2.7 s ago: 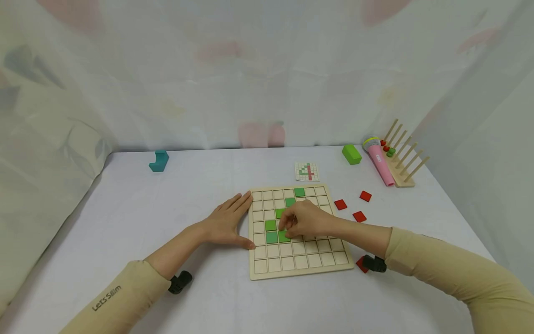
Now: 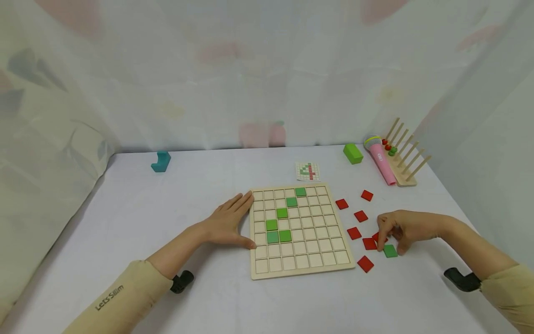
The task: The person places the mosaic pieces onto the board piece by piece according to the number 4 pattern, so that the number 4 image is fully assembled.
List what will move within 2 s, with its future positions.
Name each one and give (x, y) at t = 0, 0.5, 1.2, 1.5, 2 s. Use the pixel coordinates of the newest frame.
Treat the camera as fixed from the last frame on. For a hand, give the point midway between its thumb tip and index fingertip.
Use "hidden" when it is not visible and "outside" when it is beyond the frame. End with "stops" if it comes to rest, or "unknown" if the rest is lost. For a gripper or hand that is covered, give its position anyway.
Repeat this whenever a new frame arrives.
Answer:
mint green square tile: (390, 250) (389, 250) (377, 238) (358, 224) (333, 208)
right hand: (383, 254) (382, 252) (373, 236) (356, 225) (329, 208)

